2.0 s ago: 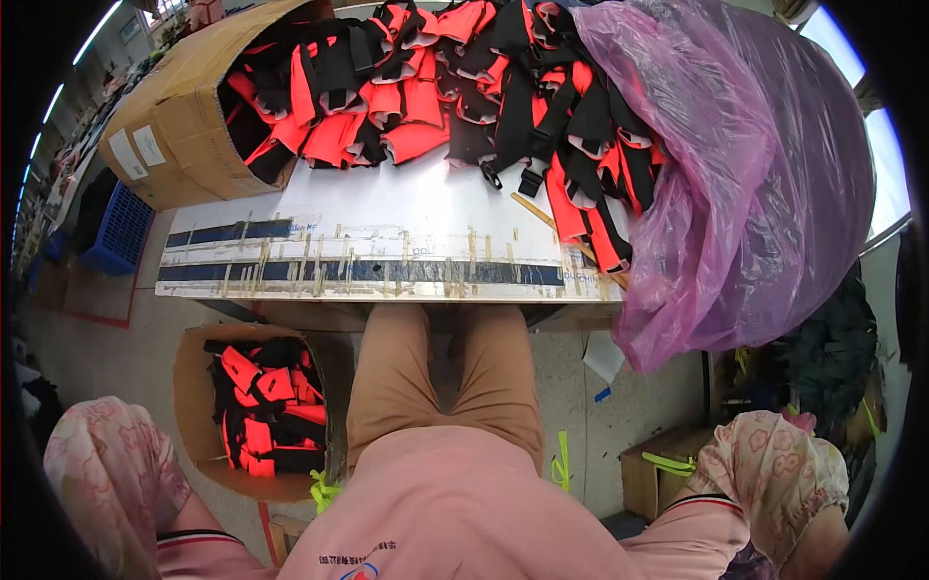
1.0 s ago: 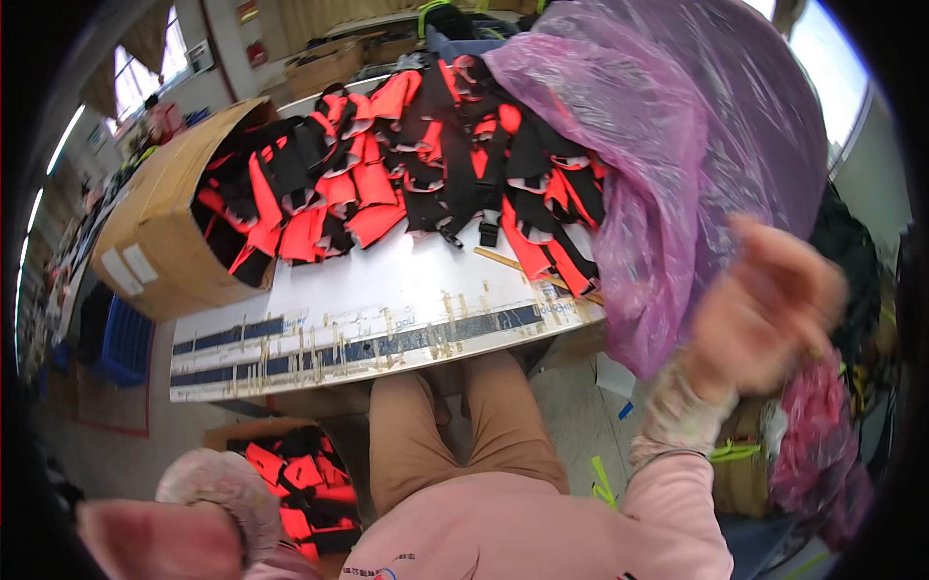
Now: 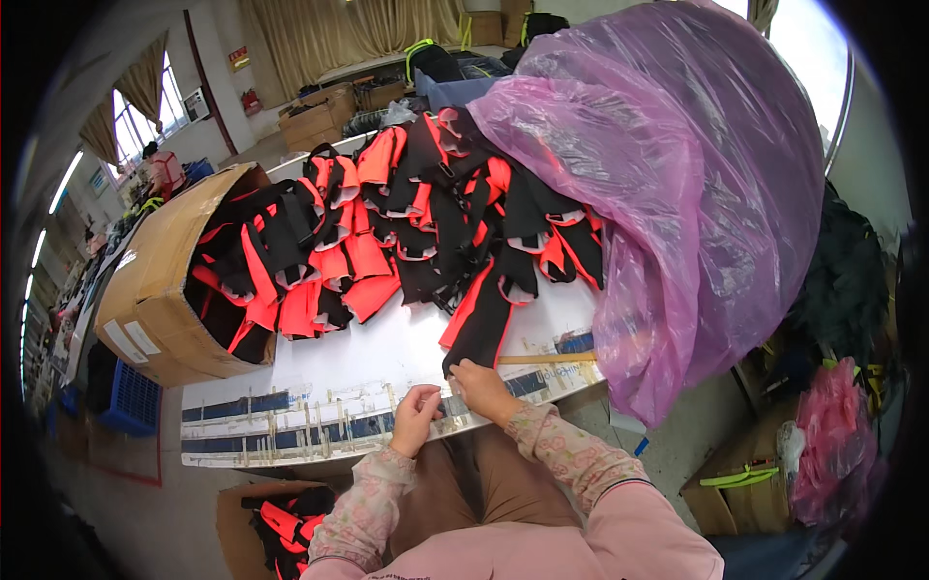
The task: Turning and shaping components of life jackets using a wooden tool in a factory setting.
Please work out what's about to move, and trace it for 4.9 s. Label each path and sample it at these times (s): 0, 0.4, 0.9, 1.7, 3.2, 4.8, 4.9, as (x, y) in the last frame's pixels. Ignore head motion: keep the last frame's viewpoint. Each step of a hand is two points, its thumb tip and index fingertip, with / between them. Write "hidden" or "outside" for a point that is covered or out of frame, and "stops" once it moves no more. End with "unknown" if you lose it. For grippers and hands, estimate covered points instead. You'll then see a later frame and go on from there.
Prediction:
wooden stick: (549, 358) (549, 358) (549, 358) (549, 358) (549, 358) (524, 366) (526, 366)
black and orange fabric sleeve with strap: hidden hidden hidden (422, 384) (399, 402) (413, 398) (413, 401)
black and orange fabric sleeve with strap: (480, 328) (509, 350) stops
left hand: (437, 397)/(439, 392) (363, 332)/(362, 329) (329, 242)/(320, 233) (412, 441)/(404, 431) (419, 444)/(427, 440) (433, 445)/(440, 438) (433, 444)/(441, 437)
right hand: (461, 384)/(459, 373) (543, 344)/(538, 336) (522, 351)/(518, 343) (438, 442)/(428, 419) (446, 442)/(426, 422) (588, 360)/(584, 346) (589, 363)/(584, 349)

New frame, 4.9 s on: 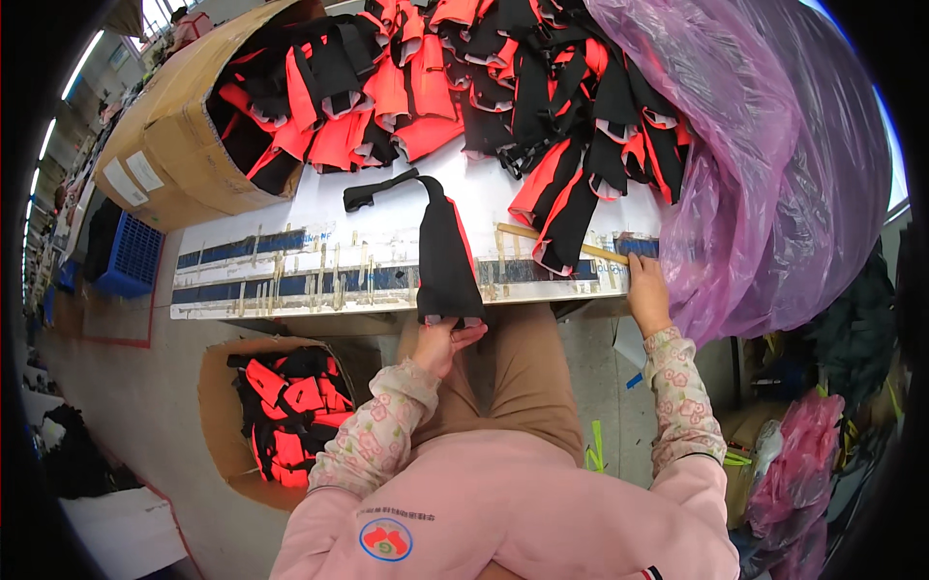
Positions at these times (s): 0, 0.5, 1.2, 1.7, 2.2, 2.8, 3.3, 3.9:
wooden stick: (584, 248) (573, 249) (530, 371) (521, 368) (499, 343) (481, 336) (502, 338) (497, 331)
black and orange fabric sleeve with strap: (446, 258) (449, 260) (450, 259) (451, 261) (456, 268) (453, 274) (473, 274) (452, 258)
left hand: (457, 312)/(467, 306) (459, 307)/(470, 305) (463, 310)/(474, 306) (466, 309)/(479, 309) (476, 323)/(487, 326) (478, 326)/(484, 326) (484, 323)/(489, 319) (463, 314)/(473, 321)
right hand: (640, 268)/(639, 252) (638, 275)/(635, 271) (607, 418)/(605, 422) (582, 422)/(578, 432) (539, 389)/(541, 401) (499, 356)/(495, 374) (507, 361)/(500, 376) (500, 355)/(495, 370)

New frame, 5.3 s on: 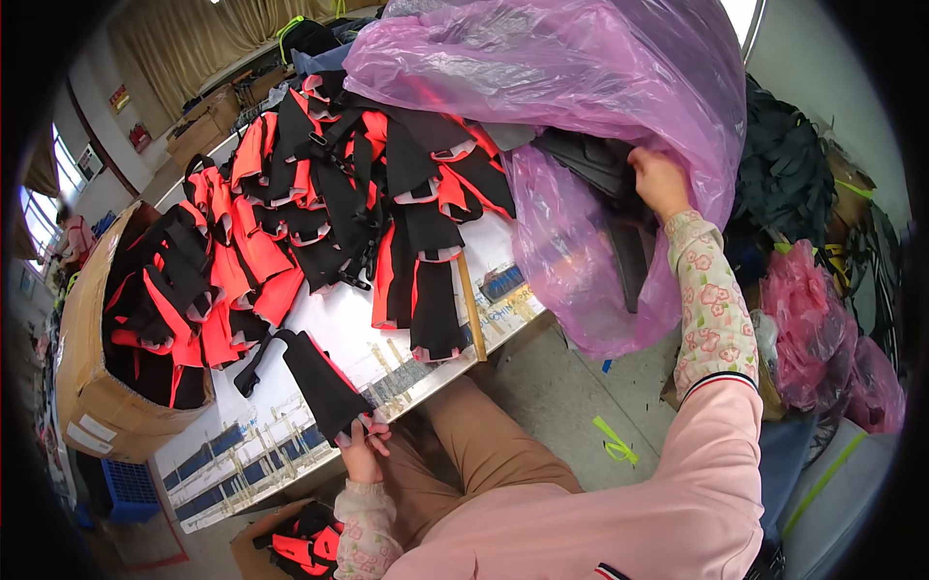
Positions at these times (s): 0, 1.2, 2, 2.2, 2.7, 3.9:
black and orange fabric sleeve with strap: (322, 383) (325, 386) (330, 380) (332, 381) (344, 384) (337, 386)
dark gray foam pad: (617, 174) (621, 269) (393, 456) (406, 464) (385, 441) hidden
left hand: (355, 421)/(363, 420) (356, 420)/(361, 419) (365, 416)/(376, 409) (364, 414)/(376, 406) (386, 421)/(397, 409) (394, 420)/(388, 411)
right hand: (646, 163)/(643, 157) (624, 246)/(624, 239) (428, 443)/(400, 434) (441, 441)/(414, 435) (408, 417)/(395, 414) (384, 427)/(389, 425)

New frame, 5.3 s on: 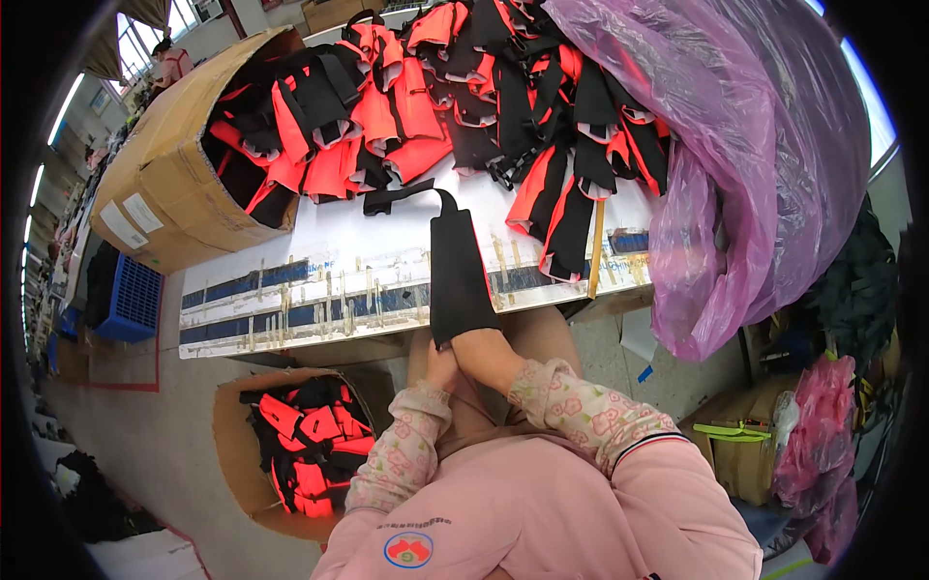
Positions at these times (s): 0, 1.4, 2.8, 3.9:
black and orange fabric sleeve with strap: (459, 275) (453, 265) (445, 262) (464, 268)
left hand: (460, 334)/(455, 320) (463, 324)/(469, 316) (458, 316)/(474, 320) (476, 327)/(484, 339)
right hand: (458, 346)/(458, 344) (479, 318)/(471, 308) (481, 320)/(477, 317) (493, 342)/(480, 320)

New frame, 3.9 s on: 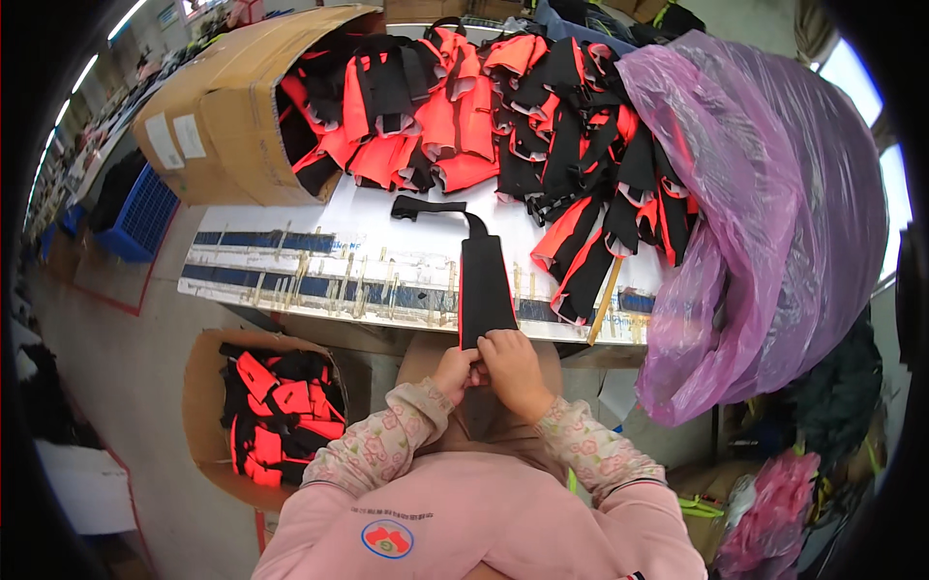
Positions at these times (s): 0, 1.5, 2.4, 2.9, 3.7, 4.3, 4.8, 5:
black and orange fabric sleeve with strap: (584, 280) (583, 276) (450, 213) (462, 282) (452, 288) stops
left hand: (480, 348)/(484, 360) (353, 368)/(351, 345) (449, 273)/(441, 238) (442, 323)/(450, 319) (452, 338)/(452, 330) (457, 337)/(462, 332) (463, 334)/(465, 322) (464, 335)/(466, 324)
right hand: (493, 365)/(488, 342) (590, 311)/(596, 277) (480, 297)/(463, 275) (481, 326)/(467, 300) (472, 328)/(462, 308) (463, 328)/(458, 312) (425, 320)/(443, 272) (432, 319)/(444, 277)

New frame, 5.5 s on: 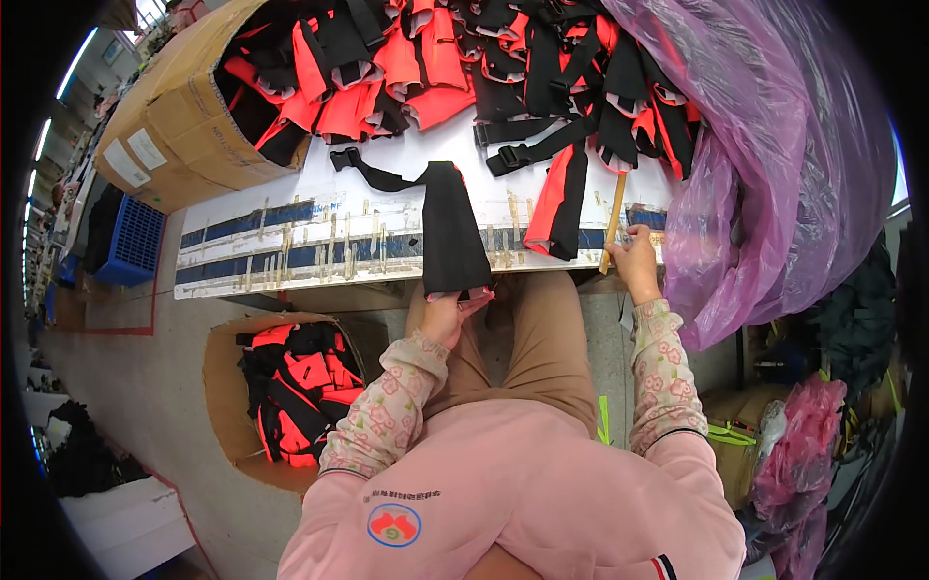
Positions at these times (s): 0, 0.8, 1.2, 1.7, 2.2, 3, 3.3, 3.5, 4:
wooden stick: (613, 222) (641, 289) (534, 339) (550, 348) (514, 318) (524, 309) (496, 303) (476, 308) (511, 317)
left hand: (463, 279)/(470, 271) (470, 278)/(485, 276) (481, 290)/(496, 286) (480, 280)/(495, 280) (486, 286)/(498, 290) (482, 288)/(488, 289) (487, 291)/(493, 292) (480, 289)/(489, 287) (487, 280)/(498, 279)
right hand: (612, 246)/(631, 233) (608, 351)/(605, 357) (590, 404)/(585, 407) (605, 406)/(601, 408) (535, 350)/(531, 362) (562, 344)/(569, 359) (512, 314)/(515, 332) (495, 322)/(497, 336) (529, 369)/(525, 384)

